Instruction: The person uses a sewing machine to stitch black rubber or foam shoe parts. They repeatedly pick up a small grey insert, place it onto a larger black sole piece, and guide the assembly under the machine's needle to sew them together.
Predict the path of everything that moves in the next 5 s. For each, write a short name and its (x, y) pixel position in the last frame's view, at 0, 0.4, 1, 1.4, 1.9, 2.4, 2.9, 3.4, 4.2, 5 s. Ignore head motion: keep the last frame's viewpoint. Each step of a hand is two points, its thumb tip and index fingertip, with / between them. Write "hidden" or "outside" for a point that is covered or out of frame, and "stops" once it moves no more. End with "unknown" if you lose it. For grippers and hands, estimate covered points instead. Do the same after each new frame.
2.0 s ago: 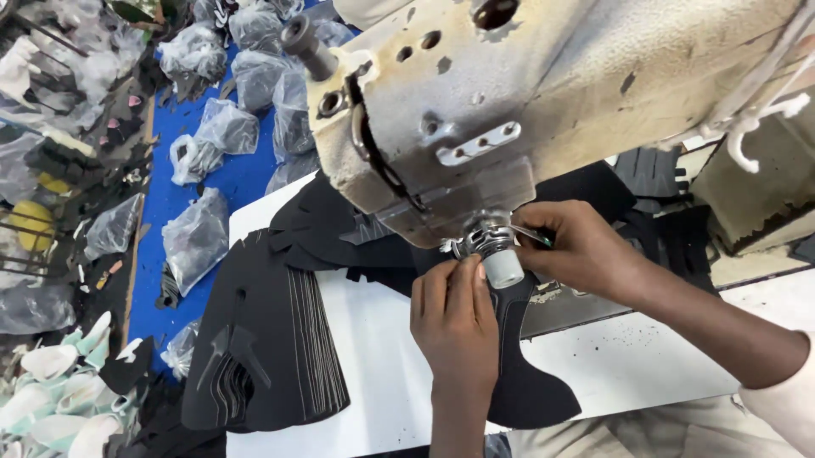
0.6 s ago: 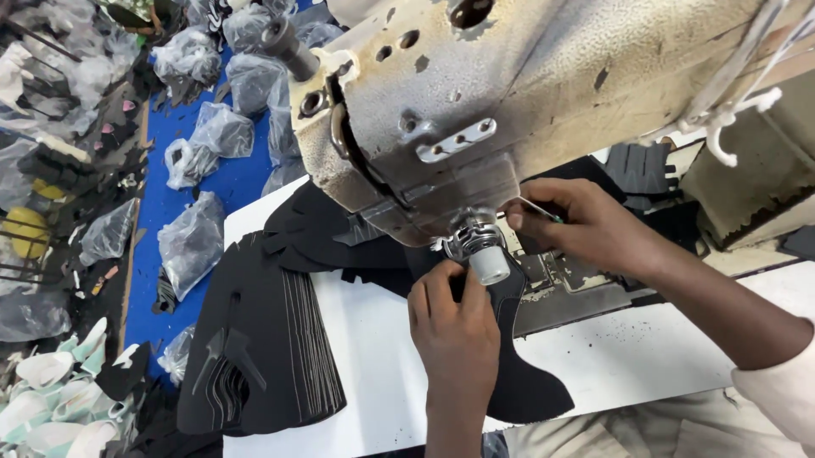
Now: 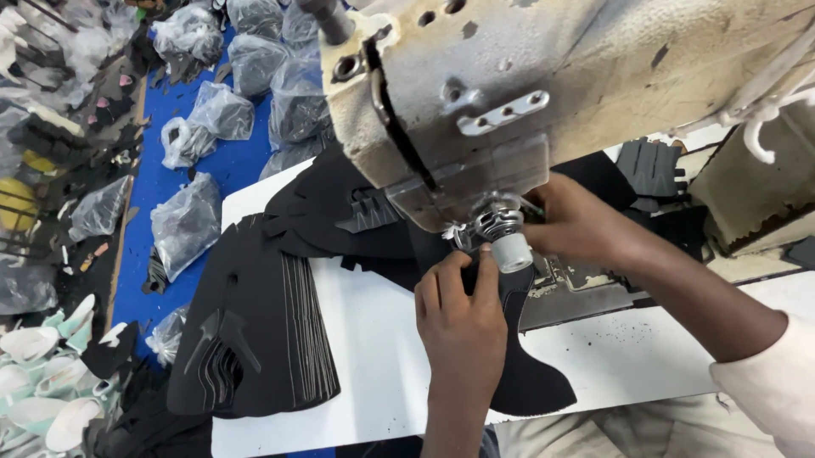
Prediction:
black shoe upper with grey insert: (512, 290) (490, 266) (476, 271) (556, 234) (572, 239) (563, 229) (482, 258) (481, 259) (481, 254) (476, 262)
metal thread snips: (532, 207) (540, 238) (551, 280) (527, 295) (496, 316) (498, 305) (526, 293) hidden hidden (577, 258)
left hand: (485, 281)/(485, 251) (459, 260)/(406, 257) (459, 263)/(441, 221) (442, 252)/(448, 212) (461, 207)/(468, 184) (455, 205)/(460, 184) (455, 244)/(447, 194) (453, 242)/(442, 208) (450, 241)/(439, 209) (458, 255)/(410, 230)
right hand: (503, 233)/(488, 210) (496, 243)/(492, 215) (582, 269)/(582, 257) (568, 303)/(491, 263) (543, 310)/(483, 250) (543, 302)/(477, 242) (553, 285)/(485, 234) (555, 272)/(486, 224) (549, 269)/(482, 220) (593, 264)/(555, 208)

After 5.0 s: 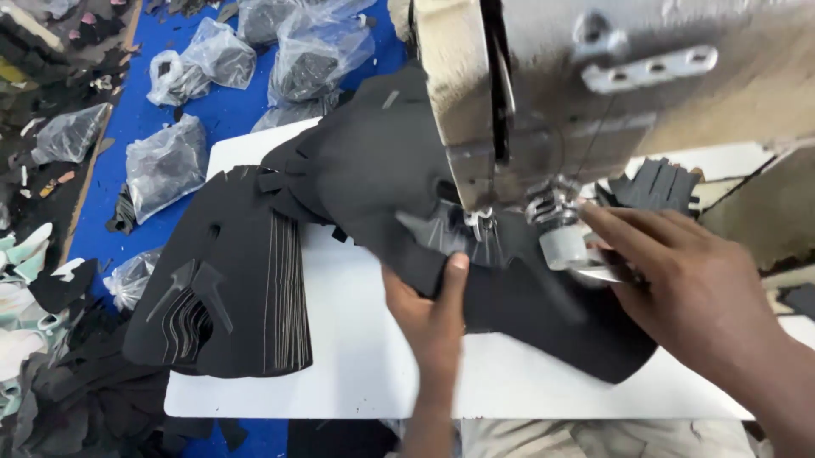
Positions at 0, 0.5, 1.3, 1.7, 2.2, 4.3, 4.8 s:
black shoe upper with grey insert: (478, 254) (477, 235) (482, 236) (461, 205) (512, 201) stops
black shoe upper piece: (208, 265) (208, 265) (208, 265) (208, 265) (222, 261) (521, 334) (469, 369)
grey pronged insert: hidden hidden hidden hidden hidden (655, 240) (652, 281)
metal thread snips: (601, 267) (545, 306) (546, 265) (638, 234) (621, 365) (671, 282) (601, 335)
left hand: (470, 244)/(421, 208) (473, 246)/(455, 220) (470, 211)/(450, 189) (440, 215)/(438, 221) (301, 301)/(251, 280) (448, 417)/(425, 376) (441, 390)/(382, 366)
right hand: (615, 276)/(589, 209) (551, 309)/(524, 247) (560, 276)/(555, 244) (629, 236)/(619, 182) (638, 381)/(615, 343) (677, 293)/(675, 267) (607, 328)/(598, 305)

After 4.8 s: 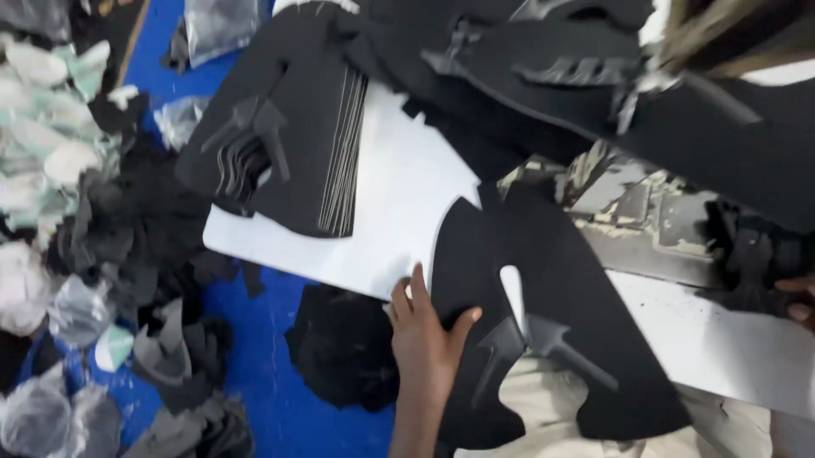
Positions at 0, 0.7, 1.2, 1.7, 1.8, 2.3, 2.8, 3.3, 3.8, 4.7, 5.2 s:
black shoe upper piece: (535, 299) (557, 291) (567, 266) (577, 267) (575, 268) (573, 263) (568, 264) (570, 268) (576, 271) (571, 271) (689, 368)
grey pronged insert: (758, 267) (495, 312) (524, 338) (523, 343) (522, 343) (524, 340) (522, 330) (523, 336) (525, 342) (519, 348) (528, 404)
metal thread snips: (676, 307) (542, 344) (613, 322) (590, 317) (589, 317) (589, 308) (581, 302) (586, 306) (590, 318) (585, 336) (805, 354)
left hand: (475, 310)/(418, 269) (478, 318)/(470, 291) (489, 325)/(478, 306) (495, 328)/(485, 317) (494, 327)/(485, 318) (496, 320)/(490, 310) (499, 324)/(487, 304) (507, 333)/(493, 308) (511, 337)/(499, 313) (493, 311)/(487, 299) (505, 366)/(499, 323)
right hand: (674, 302)/(673, 276) (512, 349)/(506, 323) (568, 328)/(567, 281) (544, 325)/(548, 277) (542, 325)/(548, 278) (544, 320)/(547, 267) (536, 308)/(542, 264) (544, 314)/(546, 268) (541, 320)/(549, 275) (534, 326)/(549, 288) (664, 346)/(754, 234)

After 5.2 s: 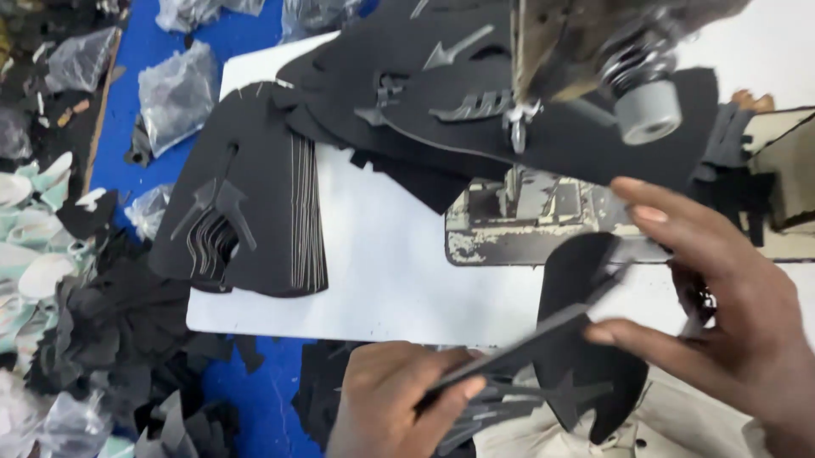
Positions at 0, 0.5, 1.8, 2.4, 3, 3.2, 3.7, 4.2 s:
black shoe upper with grey insert: (548, 121) (548, 121) (548, 121) (548, 121) (548, 121) (548, 121) (548, 121) outside
black shoe upper piece: (567, 331) (589, 322) (538, 283) (551, 276) (569, 277) (568, 277) (582, 248) (598, 225)
grey pronged insert: (497, 401) (503, 370) (495, 260) (524, 250) (549, 242) (544, 237) (549, 224) (559, 245)
metal thread snips: (698, 299) (744, 318) (649, 181) hidden hidden hidden hidden hidden
left hand: (472, 373)/(457, 335) (515, 317)/(534, 298) (499, 209)/(509, 193) (506, 201)/(510, 185) (512, 195)/(494, 184) (509, 190)/(483, 160) (462, 162)/(481, 153) (475, 28)/(481, 38)
right hand: (603, 321)/(631, 213) (646, 323)/(641, 258) (603, 202)/(593, 181) (611, 157)/(604, 133) (598, 128)/(592, 96) (595, 123)/(585, 92) (647, 84)/(645, 61) (559, 124)/(535, 104)

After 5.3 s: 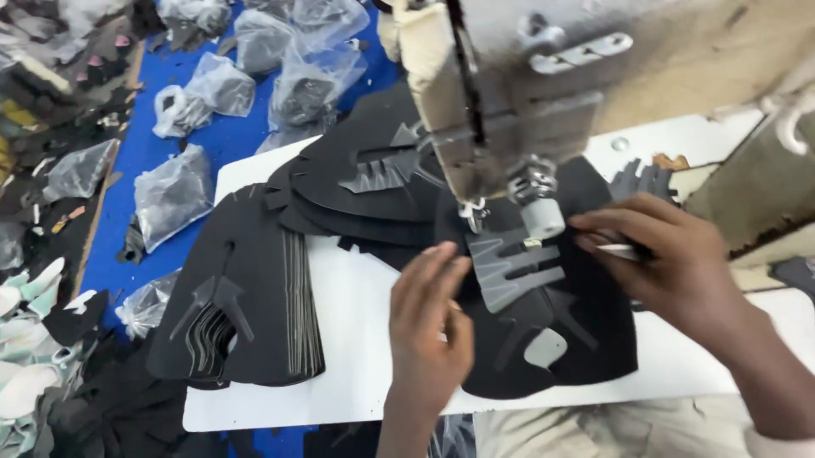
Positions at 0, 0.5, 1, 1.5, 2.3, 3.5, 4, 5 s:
grey pronged insert: (512, 267) (514, 258) (529, 272) (523, 266) (526, 273) (523, 273) (518, 273) (505, 278)
metal thread snips: (621, 249) (565, 249) (559, 245) (548, 245) (596, 226) (541, 251) (549, 271) (557, 268)
left hand: (447, 300)/(450, 254) (493, 268)/(491, 247) (497, 286)/(504, 260) (492, 288)/(501, 262) (495, 286)/(501, 264) (491, 286)/(498, 262) (499, 284)/(500, 265) (477, 251)/(461, 230)
right hand: (599, 252)/(586, 222) (546, 263)/(547, 247) (553, 261)/(536, 221) (538, 262)/(523, 222) (573, 240)/(563, 212) (556, 267)/(529, 226) (573, 262)/(530, 241) (577, 268)/(499, 241)

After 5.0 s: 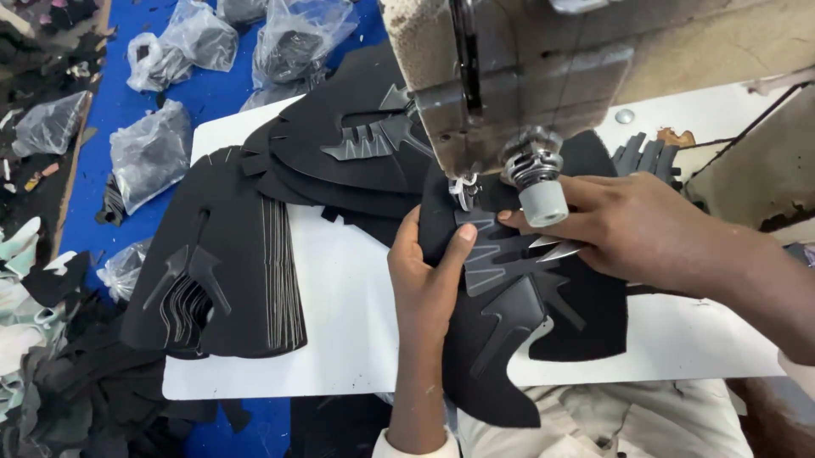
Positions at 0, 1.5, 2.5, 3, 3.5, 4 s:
black shoe upper piece: (541, 274) (491, 250) (522, 250) (529, 246) (530, 245) (525, 252)
grey pronged insert: (499, 257) (438, 229) (490, 237) (482, 235) (479, 233) (475, 232)
metal thread snips: (555, 248) (504, 269) (674, 178) (673, 183) (671, 188) (682, 178)
left hand: (469, 228)/(453, 203) (450, 190)/(461, 168) (465, 205)/(424, 175) (466, 197)/(428, 165) (470, 193)/(436, 160) (457, 190)/(444, 169)
right hand: (577, 248)/(494, 218) (533, 271)/(481, 208) (582, 236)/(566, 215) (587, 225)/(543, 196) (579, 228)/(523, 188) (588, 215)/(528, 185)

